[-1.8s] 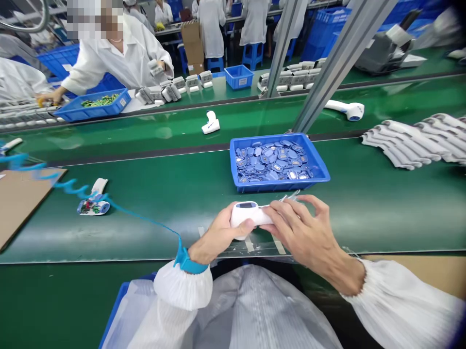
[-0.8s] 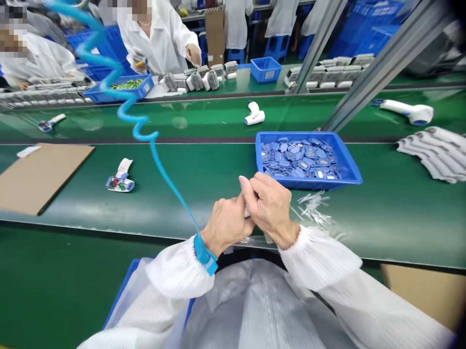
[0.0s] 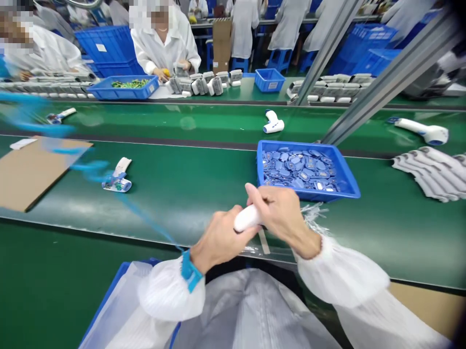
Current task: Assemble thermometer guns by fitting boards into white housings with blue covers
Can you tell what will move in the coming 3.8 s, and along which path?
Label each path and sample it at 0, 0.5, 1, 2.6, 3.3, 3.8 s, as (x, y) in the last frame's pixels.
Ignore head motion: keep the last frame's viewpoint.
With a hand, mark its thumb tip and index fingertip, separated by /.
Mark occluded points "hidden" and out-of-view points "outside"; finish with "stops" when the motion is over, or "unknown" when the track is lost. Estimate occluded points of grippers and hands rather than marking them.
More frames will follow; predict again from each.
thermometer body with circuit board: (249, 219) (218, 192) (238, 188) (240, 217) (204, 195) (224, 112)
white housing half: (249, 217) (220, 190) (239, 185) (240, 215) (204, 194) (225, 111)
small blue cover: hidden hidden (288, 163) (267, 231) (230, 199) hidden
left hand: (255, 225)/(244, 223) (218, 195)/(218, 191) (248, 191)/(239, 193) (228, 191)/(227, 205) (203, 167)/(195, 177) (212, 107)/(202, 118)
right hand: (252, 181)/(255, 202) (266, 161)/(262, 163) (285, 159)/(281, 155) (256, 210)/(253, 235) (297, 226)/(293, 219) (335, 208)/(326, 209)

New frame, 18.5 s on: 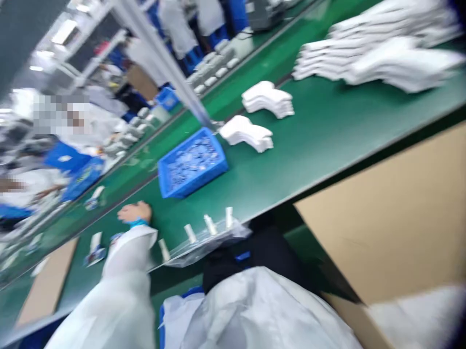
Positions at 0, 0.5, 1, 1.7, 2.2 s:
stack of white housing halves: hidden hidden (275, 233) (300, 149) (245, 176)

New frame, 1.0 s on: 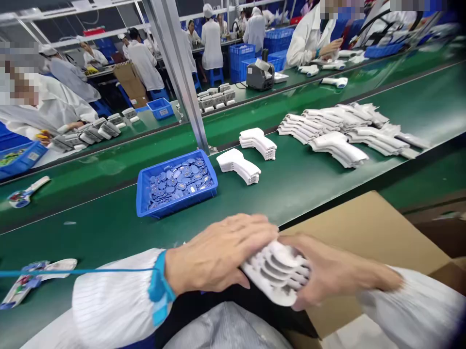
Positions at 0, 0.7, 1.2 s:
stack of white housing halves: (277, 271) (286, 189) (238, 205)
left hand: (261, 284)/(273, 238) (234, 170)/(236, 150) (226, 166)/(228, 143)
right hand: (301, 314)/(278, 272) (295, 200)/(297, 194) (255, 221)/(252, 214)

